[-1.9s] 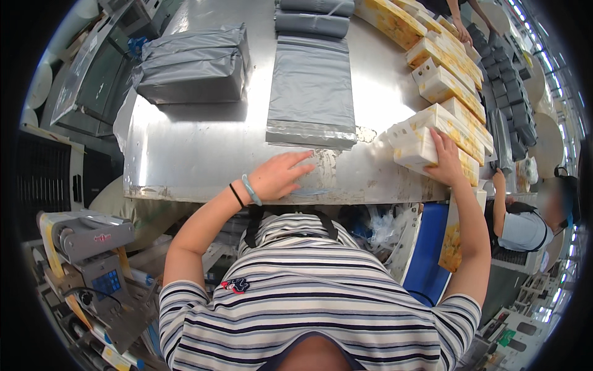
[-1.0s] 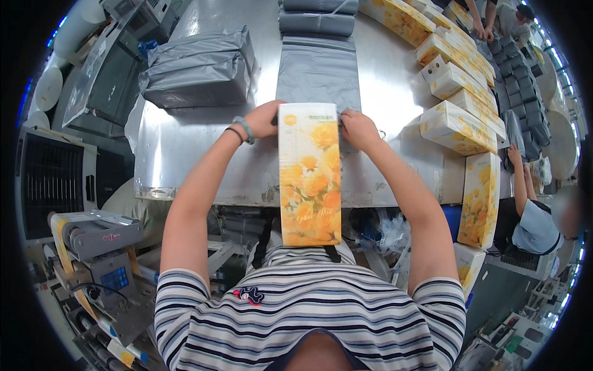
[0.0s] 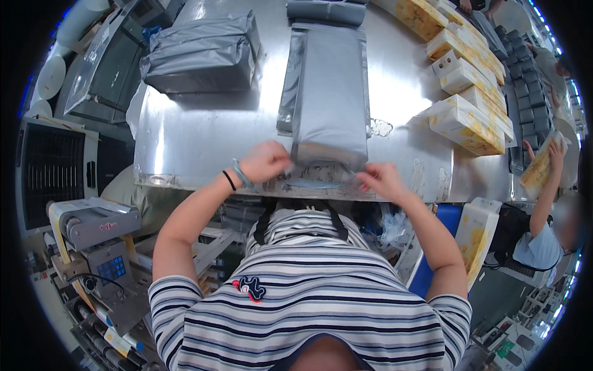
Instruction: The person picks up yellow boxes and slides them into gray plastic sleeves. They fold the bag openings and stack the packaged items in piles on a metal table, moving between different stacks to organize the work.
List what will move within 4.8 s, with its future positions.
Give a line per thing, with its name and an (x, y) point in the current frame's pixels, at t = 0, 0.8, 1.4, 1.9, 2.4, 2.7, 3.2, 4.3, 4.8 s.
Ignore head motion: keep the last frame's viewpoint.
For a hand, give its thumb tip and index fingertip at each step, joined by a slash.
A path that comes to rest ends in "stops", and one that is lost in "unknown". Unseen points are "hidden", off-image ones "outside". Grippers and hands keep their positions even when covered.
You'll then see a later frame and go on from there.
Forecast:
gray plastic sleeve: (331, 102) (322, 99) (317, 93) (290, 89) (194, 87) stops
yellow floral tissue box: (476, 237) (476, 237) (476, 237) (476, 237) (481, 176) (457, 127) (306, 172) hidden hidden
gray plastic sleeve: hidden hidden hidden (342, 80) (342, 80) (342, 80) (331, 71) (328, 93) (322, 95)
left hand: (286, 173)/(282, 172) (266, 154)/(271, 146) (278, 127)/(279, 139) (266, 125)/(259, 79) (159, 86)/(181, 52) (312, 122)/(316, 74) (274, 117)/(276, 99) (286, 155)/(287, 162) (279, 157)/(277, 161)
right hand: (356, 194)/(360, 195) (372, 241)/(368, 239) (343, 136)/(341, 139) (323, 143)/(322, 128) (481, 194)/(501, 171) (459, 135)/(481, 104) (347, 135)/(348, 136) (342, 206)/(345, 207) (318, 151)/(311, 148)

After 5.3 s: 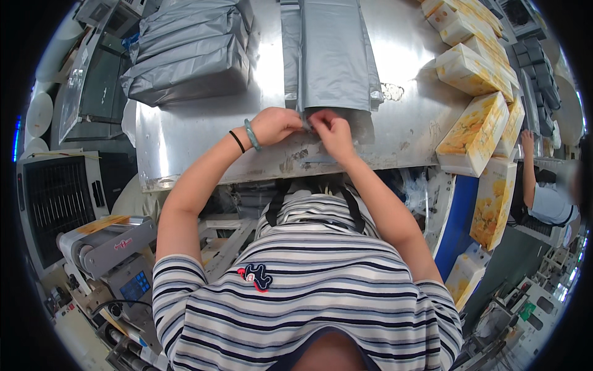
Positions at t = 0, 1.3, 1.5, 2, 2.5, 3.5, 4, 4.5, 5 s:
gray plastic sleeve: (334, 63) (326, 59) (299, 82) (198, 69) (208, 17) (196, 34) stops
yellow floral tissue box: (473, 134) (473, 134) (473, 134) (473, 134) (474, 137) (340, 148) (348, 152) hidden hidden
gray plastic sleeve: hidden hidden (335, 46) (335, 46) (335, 46) (329, 46) (339, 84) (331, 69) (334, 74)
left hand: (295, 131)/(296, 131) (301, 73)/(281, 65) (274, 121)/(267, 70) (180, 96)/(193, 52) (212, 41)/(212, 7) (293, 84)/(291, 75) (298, 154)/(295, 155) (296, 145)/(301, 146) (275, 114)/(287, 101)
right hand: (314, 121)/(313, 117) (356, 85)/(361, 77) (315, 132)/(314, 118) (251, 81)/(244, 88) (472, 137)/(495, 132) (367, 84)/(367, 79) (381, 153)/(379, 153) (305, 138)/(306, 129) (405, 168)/(403, 156)

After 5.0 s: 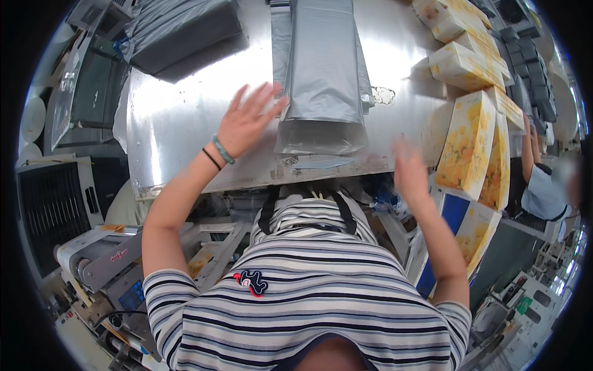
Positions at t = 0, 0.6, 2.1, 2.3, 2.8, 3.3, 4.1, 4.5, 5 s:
gray plastic sleeve: (322, 74) (314, 70) (183, 57) stops
yellow floral tissue box: (466, 144) (466, 144) (466, 144) (466, 144) (318, 149) hidden hidden hidden hidden
gray plastic sleeve: hidden hidden (317, 34) (312, 37) (306, 38) (318, 67) (319, 72) (313, 76) (308, 66)
left hand: (263, 116)/(275, 103) (276, 114)/(274, 114) (267, 95)/(273, 71) (276, 93)/(278, 81) (280, 106)/(275, 102) (276, 141)/(276, 148) (260, 121)/(270, 105) (268, 118)/(269, 126) (293, 87)/(270, 65)
right hand: (396, 168)/(394, 156) (346, 112)/(348, 111) (346, 101)/(344, 100) (335, 84)/(335, 83) (337, 95)/(341, 96) (351, 181)/(354, 182) (397, 189)/(392, 182) (358, 121)/(352, 123) (326, 104)/(330, 90)

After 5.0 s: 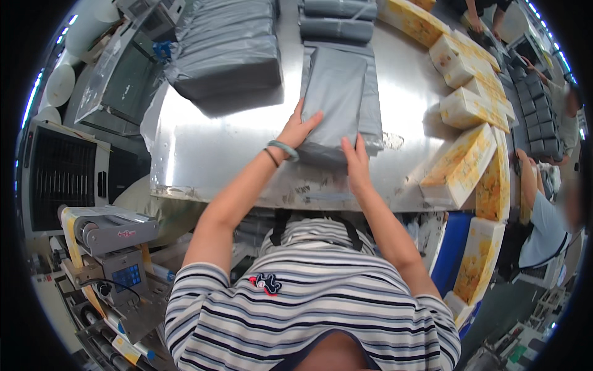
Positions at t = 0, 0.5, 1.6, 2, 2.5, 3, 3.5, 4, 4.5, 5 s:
gray plastic sleeve: (332, 104) (216, 96) (211, 94) stops
yellow floral tissue box: (459, 167) (456, 164) (333, 193) (354, 176) hidden hidden hidden hidden hidden hidden
gray plastic sleeve: hidden (338, 99) (333, 93) (335, 115) (315, 86) stops
yellow floral tissue box: hidden hidden (449, 270) (449, 270) (410, 253) (404, 257) (401, 264) (437, 203) (534, 171) (534, 171)
bunch of three yellow tissue boxes: hidden hidden (490, 188) (490, 188) (490, 188) (490, 188) (490, 188) (490, 188) (483, 169) (487, 171)
left hand: (317, 120)/(300, 99) (174, 110)/(197, 70) (298, 133)/(296, 125) (298, 176)/(296, 175) (299, 137)/(297, 132) (415, 230)/(413, 223) (410, 254)/(404, 249) (446, 225)/(447, 193) (465, 179)/(459, 143) (468, 166)/(462, 145)
right hand: (343, 139)/(348, 128) (455, 161)/(478, 145) (363, 141)/(363, 135) (374, 186)/(378, 177) (402, 244)/(429, 228) (404, 247)/(426, 239) (415, 257)/(431, 255) (468, 196)/(490, 182) (505, 181)/(512, 180) (498, 191)/(497, 190)

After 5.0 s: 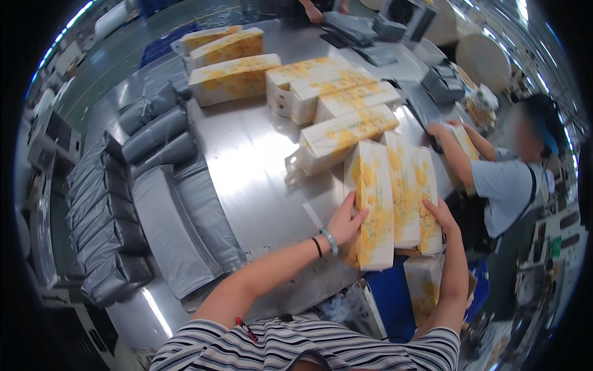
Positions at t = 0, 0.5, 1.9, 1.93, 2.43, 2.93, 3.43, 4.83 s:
gray plastic sleeve: (174, 232) (174, 232) (174, 232) (174, 232) (172, 240) (180, 254) (177, 262) (183, 261)
bunch of three yellow tissue boxes: (396, 198) (335, 166) (263, 86) stops
left hand: (365, 215)/(351, 191) (309, 151)/(308, 130) (181, 285)/(156, 270) (184, 292)/(162, 279) (193, 305)/(197, 303) (199, 321)/(202, 320) (194, 324)/(196, 320) (175, 302)/(162, 296)
right hand: (423, 203)/(423, 196) (370, 172)/(363, 175) (248, 282)/(238, 278) (240, 297)/(230, 295) (199, 300)/(198, 292) (244, 331)/(242, 328) (196, 301)/(196, 302) (225, 277)/(232, 267)

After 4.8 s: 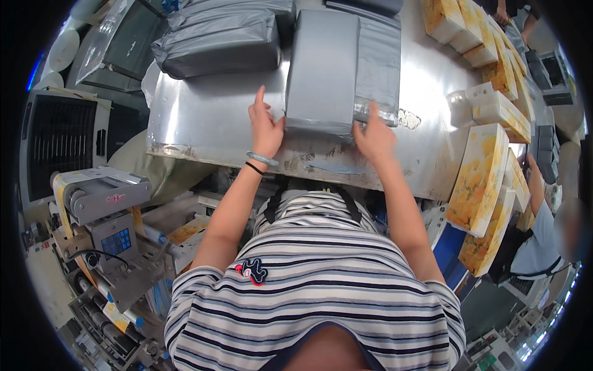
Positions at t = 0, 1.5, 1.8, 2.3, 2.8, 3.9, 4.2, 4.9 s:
gray plastic sleeve: (322, 76) (210, 60) (206, 57) stops
roll of gray plastic sleeves: hidden outside outside (326, 98) (344, 131) (344, 139) (344, 138) (379, 160)
clear plastic tie strip: hidden hidden hidden (314, 113) (352, 142) (505, 170) (525, 287) hidden
left hand: (277, 108)/(263, 95) (187, 76)/(192, 36) (281, 60)/(282, 45) (317, 91)/(326, 90) (350, 142)/(337, 97) (335, 149)/(331, 113) (338, 149)/(332, 111) (362, 178)/(365, 138)
right hand: (360, 117)/(368, 114) outside outside (350, 120)/(338, 106) (380, 113)/(373, 108) (550, 179)/(550, 171) (516, 356)/(524, 345) (376, 166)/(396, 159)

